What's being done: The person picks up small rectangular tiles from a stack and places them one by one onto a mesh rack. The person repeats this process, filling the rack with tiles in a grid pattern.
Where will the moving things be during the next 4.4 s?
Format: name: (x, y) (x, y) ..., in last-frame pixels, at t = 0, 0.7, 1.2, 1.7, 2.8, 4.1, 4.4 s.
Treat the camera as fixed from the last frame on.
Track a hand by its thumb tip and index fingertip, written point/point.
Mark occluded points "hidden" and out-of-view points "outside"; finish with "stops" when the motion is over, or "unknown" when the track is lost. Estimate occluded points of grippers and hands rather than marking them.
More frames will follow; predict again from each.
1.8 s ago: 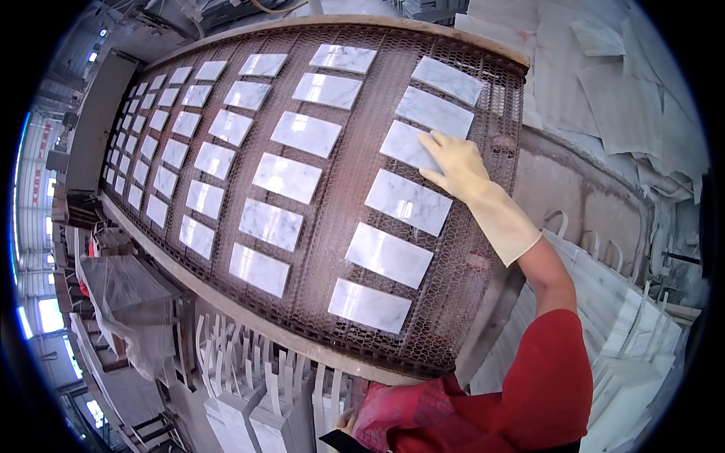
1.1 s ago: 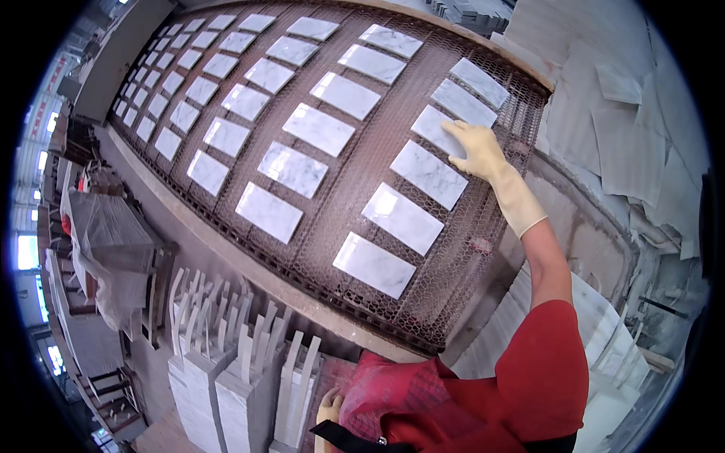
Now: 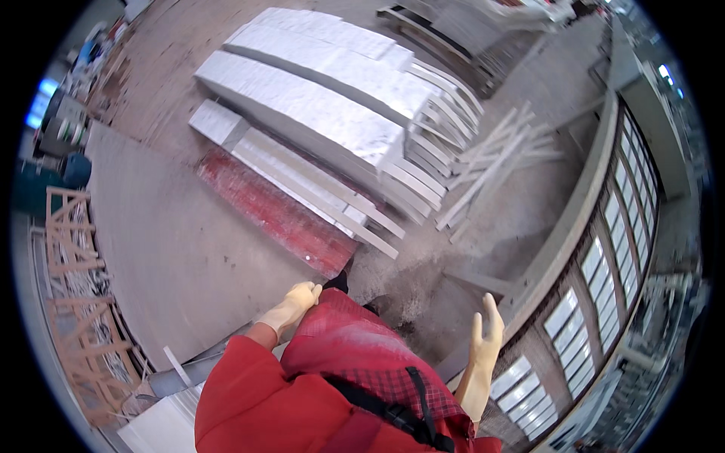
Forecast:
stack of white marble tiles: hidden hidden (237, 134) (240, 130) (317, 263) (474, 367) (476, 356)
left hand: (319, 287)/(315, 298) (267, 241)/(260, 242) (235, 144)/(223, 135) (238, 144)/(228, 136) (318, 270)/(323, 263) (479, 383)/(503, 344) (479, 340)/(493, 333)
right hand: (478, 315)/(489, 296) (300, 130)/(293, 108) (305, 127)/(292, 107) (304, 126)/(293, 108) (295, 139)/(298, 118) (464, 393)/(503, 362) (447, 381)/(513, 372)

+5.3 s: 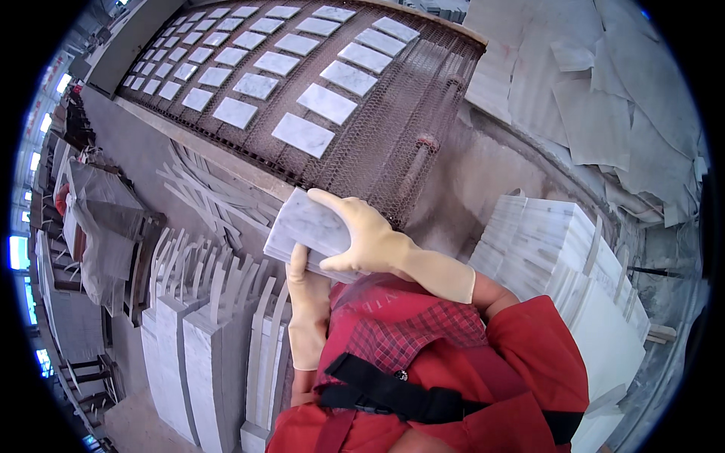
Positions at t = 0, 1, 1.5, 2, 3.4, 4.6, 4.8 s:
stack of white marble tiles: (310, 233) (316, 249) (317, 252) (327, 235) (367, 214) (346, 260) (346, 263)
white marble tile: hidden hidden hidden hidden (386, 194) (422, 124) (422, 124)
left hand: (295, 244)/(307, 217) (284, 253)/(310, 223) (285, 254)/(313, 227) (309, 233)/(319, 221) (366, 204)/(353, 203) (338, 249)/(338, 241) (339, 251)/(339, 245)
right hand: (327, 264)/(314, 192) (396, 210)/(390, 166) (409, 171)/(408, 135) (360, 248)/(346, 187) (386, 210)/(377, 171) (425, 130)/(421, 94) (429, 124)/(426, 89)

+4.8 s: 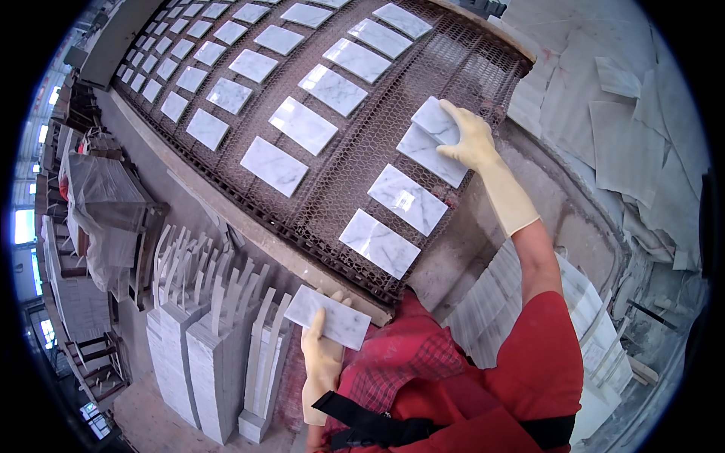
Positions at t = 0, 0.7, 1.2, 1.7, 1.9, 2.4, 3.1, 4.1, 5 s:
stack of white marble tiles: (327, 317) (334, 322) (335, 322) (336, 322) (338, 316) (346, 252) (482, 66) stops
left hand: (319, 308)/(322, 292) (327, 314)/(329, 297) (329, 316)/(330, 298) (331, 315)/(331, 298) (334, 309)/(332, 290) (353, 247)/(340, 234) (319, 311)/(319, 296) (322, 337)/(333, 329) (308, 372)/(310, 364)
right hand: (443, 150)/(444, 103) (450, 134)/(445, 94) (452, 137)/(442, 95) (467, 104)/(465, 71) (468, 107)/(467, 76) (366, 297)/(356, 231) (486, 92)/(494, 60) (454, 158)/(454, 135) (299, 345)/(276, 345)

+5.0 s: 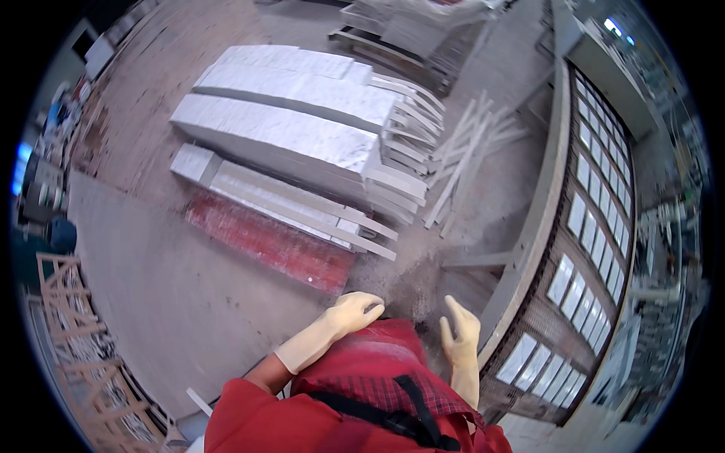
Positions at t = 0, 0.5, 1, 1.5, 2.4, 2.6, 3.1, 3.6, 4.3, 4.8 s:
stack of white marble tiles: hidden hidden hidden (209, 166) (210, 168) (212, 165) (215, 172) (257, 252) (299, 234) (374, 252)
left hand: (380, 308)/(378, 304) (355, 309)/(351, 299) (290, 273)/(288, 268) (224, 194)/(215, 182) (224, 167)/(217, 152) (221, 173)/(211, 155) (224, 184)/(211, 175) (257, 251)/(265, 252) (290, 240)/(297, 226) (366, 252)/(375, 243)
right hand: (445, 318)/(450, 297) (394, 263)/(386, 242) (300, 176)/(293, 158) (270, 137)/(263, 114) (266, 139)/(266, 116) (266, 138)/(266, 116) (267, 138)/(264, 115) (267, 136)/(262, 115) (313, 228)/(300, 235) (388, 251)/(379, 246)

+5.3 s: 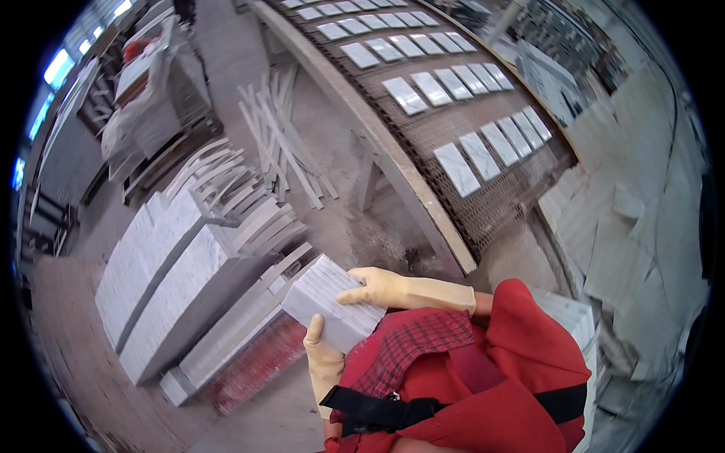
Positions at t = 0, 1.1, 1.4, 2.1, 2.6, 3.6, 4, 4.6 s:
stack of white marble tiles: (332, 302) (451, 260) (460, 257) (422, 262) (422, 260) (413, 268) (412, 273) (420, 273)
left hand: (316, 316)/(336, 291) (441, 265)/(437, 253) (445, 266)/(438, 250) (412, 263)/(412, 250) (411, 260)/(412, 248) (399, 267)/(402, 257) (399, 273)/(400, 261) (407, 274)/(407, 264)
right hand: (339, 300)/(339, 289) (459, 256)/(445, 249) (481, 242)/(466, 239) (487, 230)/(487, 217) (486, 225)/(493, 212) (483, 237)/(493, 198) (498, 222)/(510, 189) (512, 204)/(523, 178)

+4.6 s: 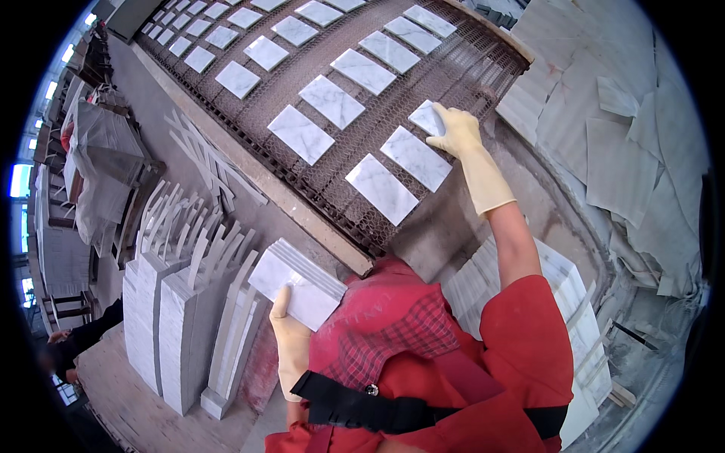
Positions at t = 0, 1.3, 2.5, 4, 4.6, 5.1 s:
stack of white marble tiles: (297, 284) (325, 230) (328, 268) (357, 232) (345, 244) (346, 251)
left hand: (284, 289)/(294, 271) (329, 244)/(302, 214) (316, 262)/(326, 249) (349, 226)/(349, 214) (337, 236)/(337, 227) (339, 244)/(335, 234)
right hand: (429, 142)/(434, 102) (328, 271)/(329, 181) (452, 123)/(463, 77) (449, 115)/(443, 69) (461, 91)/(459, 54) (473, 69)/(476, 42)

